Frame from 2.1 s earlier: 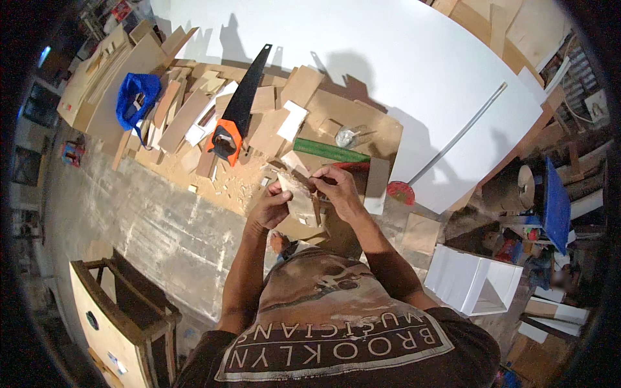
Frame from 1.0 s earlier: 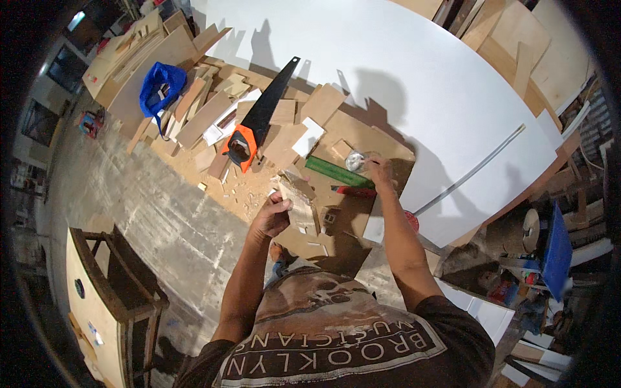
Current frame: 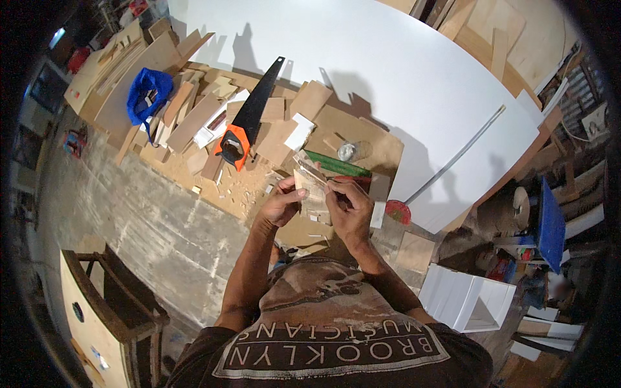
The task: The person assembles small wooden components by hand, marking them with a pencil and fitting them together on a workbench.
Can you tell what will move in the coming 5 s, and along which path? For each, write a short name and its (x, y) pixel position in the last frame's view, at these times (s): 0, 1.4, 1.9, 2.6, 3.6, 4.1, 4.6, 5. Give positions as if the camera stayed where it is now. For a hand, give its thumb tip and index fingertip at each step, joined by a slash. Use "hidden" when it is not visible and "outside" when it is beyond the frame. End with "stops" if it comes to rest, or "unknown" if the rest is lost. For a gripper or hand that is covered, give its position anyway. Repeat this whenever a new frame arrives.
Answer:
house-shaped wooden panel: (311, 192) (296, 195) (298, 187) (304, 180) (294, 182) (285, 195) (296, 182) (304, 175)
long thin wooden strip: (315, 178) (353, 151) (358, 149) (314, 175) (357, 163) (353, 152) (355, 153) (340, 164)
left hand: (306, 191)/(315, 173) (289, 193)/(293, 181) (290, 185)/(296, 175) (296, 180)/(300, 160) (282, 180)/(289, 163) (272, 191)/(276, 176) (285, 177)/(290, 163) (295, 171)/(301, 150)
right hand: (328, 188)/(330, 183) (355, 148)/(356, 150) (368, 153)/(366, 156) (328, 186)/(329, 182) (362, 174)/(364, 170) (356, 149)/(356, 150) (361, 152)/(361, 154) (358, 170)/(355, 168)

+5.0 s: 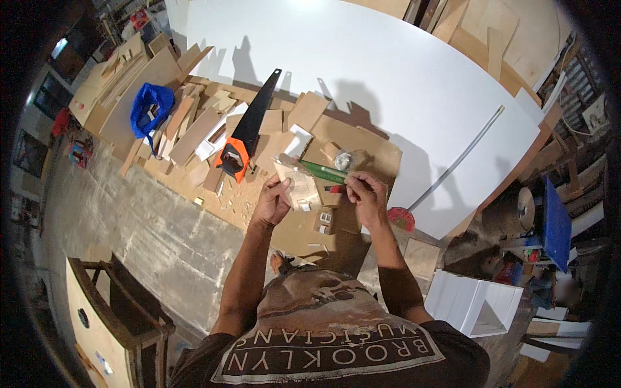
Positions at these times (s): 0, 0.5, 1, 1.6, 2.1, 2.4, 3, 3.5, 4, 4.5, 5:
house-shaped wooden panel: (299, 185) (297, 190) (289, 196) (288, 206) (300, 193) (299, 193) (301, 198) (306, 204) (304, 202) stops
long thin wooden strip: (334, 174) (318, 182) (345, 173) (295, 173) (300, 168) (297, 172) (299, 176) (308, 176) (305, 175) stops
left hand: (290, 182)/(295, 162) (285, 185)/(291, 165) (279, 191)/(285, 170) (276, 206)/(285, 184) (292, 190)/(297, 179) (294, 189)/(298, 178) (295, 190)/(299, 181) (300, 191)/(304, 183) stops
right hand: (352, 179)/(349, 177) (336, 192)/(337, 187) (358, 178)/(358, 174) (309, 181)/(308, 180) (320, 180)/(319, 171) (316, 183)/(315, 176) (315, 188)/(314, 181) (321, 185)/(317, 179) (321, 186)/(316, 179) (312, 182)/(308, 170) (310, 184)/(305, 173)

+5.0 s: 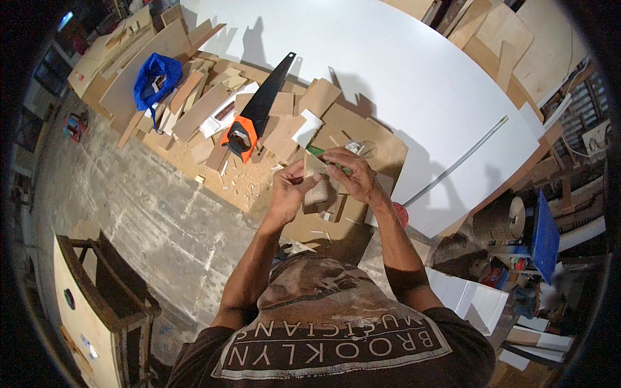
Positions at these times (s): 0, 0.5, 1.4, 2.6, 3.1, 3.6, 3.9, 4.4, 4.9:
house-shaped wooden panel: (318, 184) (317, 184) (318, 189) (317, 205) (310, 204) (306, 200) (302, 195) (301, 191) (322, 183)
long thin wooden strip: (318, 160) (313, 158) (312, 163) (309, 179) (301, 177) (297, 176) (294, 173) (291, 168) (312, 171)
left hand: (319, 175)/(321, 163) (309, 172)/(308, 156) (306, 177)/(297, 150) (290, 189)/(296, 177) (288, 198)/(300, 177) (284, 193)/(294, 176) (280, 187)/(289, 173) (285, 185)/(288, 168) (308, 199)/(304, 168)
right hand: (328, 169)/(323, 157) (346, 164)/(335, 153) (332, 185)/(329, 167) (331, 198)/(327, 191) (325, 196)/(322, 190) (320, 192)/(317, 187) (323, 182)/(321, 165) (325, 190)/(318, 174) (322, 206)/(341, 165)

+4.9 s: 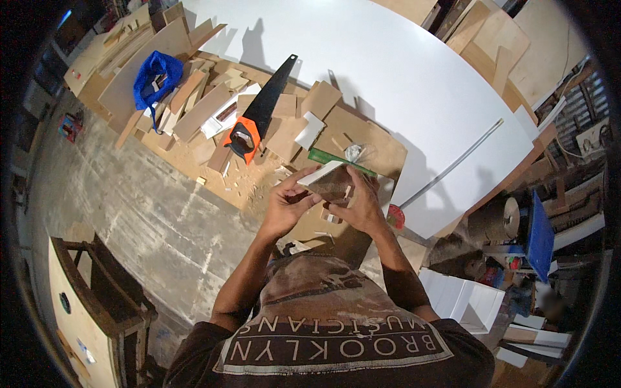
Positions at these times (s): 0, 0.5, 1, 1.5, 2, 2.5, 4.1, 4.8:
house-shaped wooden panel: (330, 184) (305, 206) (300, 207) (301, 205) (300, 205) (308, 197) stops
short pale wooden strip: (332, 238) (332, 238) (332, 238) (332, 238) (332, 238) (332, 238) (318, 229) (336, 238)
left hand: (316, 200)/(312, 169) (285, 212)/(283, 204) (294, 207)/(293, 200) (296, 204)/(293, 201) (293, 204)/(292, 201) (280, 209)/(280, 202) (291, 214)/(289, 195) (287, 221)/(284, 211)
right hand: (329, 207)/(347, 166) (299, 220)/(322, 205) (302, 211)/(321, 203) (311, 197)/(313, 199) (309, 199)/(313, 201) (344, 191)/(344, 188) (310, 224)/(319, 210) (333, 238)/(335, 232)

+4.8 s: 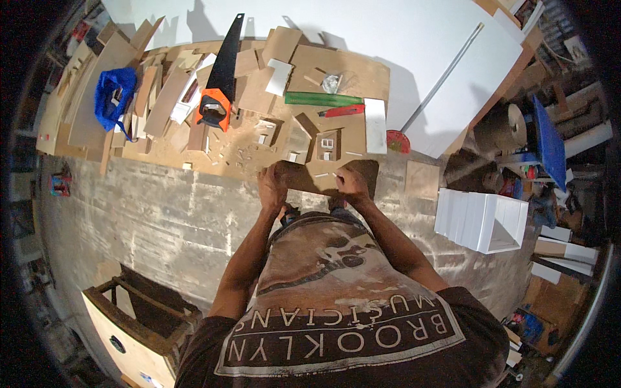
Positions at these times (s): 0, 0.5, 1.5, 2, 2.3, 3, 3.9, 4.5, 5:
short pale wooden strip: (339, 177) (368, 171) (347, 162) (335, 163) (322, 174) (289, 179) (300, 215) (301, 222) (274, 218)
left hand: (284, 175)/(278, 166) (312, 186)/(310, 182) (340, 164)/(345, 161) (327, 165)/(334, 164) (314, 173)/(320, 175) (291, 181)/(289, 174) (303, 216)/(297, 211) (306, 220)/(303, 218) (281, 216)/(276, 214)
right hand: (337, 177)/(338, 171) (363, 169)/(364, 167) (352, 164)/(349, 149) (342, 165)/(341, 160) (327, 176)/(328, 171) (348, 93)/(349, 90) (340, 72)/(339, 72) (333, 87)/(330, 80) (278, 146)/(281, 143)

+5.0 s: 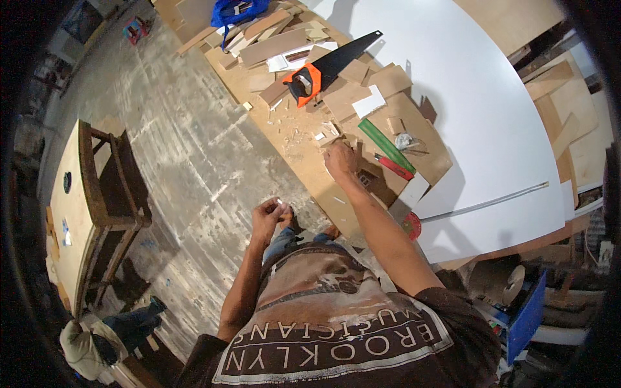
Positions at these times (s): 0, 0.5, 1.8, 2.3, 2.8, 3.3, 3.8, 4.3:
house-shaped wooden panel: (344, 161) (344, 161) (344, 161) (343, 161) (332, 164) (309, 210) (331, 175) (340, 160)
long thin wooden strip: (358, 152) (358, 152) (358, 152) (348, 168) (336, 185) (325, 203) (349, 164) (354, 152)
short pale wooden strip: (278, 201) (242, 203) (288, 206) (323, 170) (311, 176) (283, 217) (306, 181) (290, 177)
left hand: (284, 204)/(281, 199) (244, 206)/(244, 202) (290, 207)/(289, 203) (317, 163)/(321, 166) (308, 173)/(310, 174) (282, 220)/(284, 216) (305, 179)/(309, 180) (280, 172)/(285, 169)
right hand: (327, 152)/(331, 152) (331, 148)/(334, 148) (375, 158)/(375, 153) (357, 149)/(358, 143) (339, 160)/(347, 160) (316, 213)/(325, 205) (342, 172)/(342, 166) (372, 171)/(378, 160)

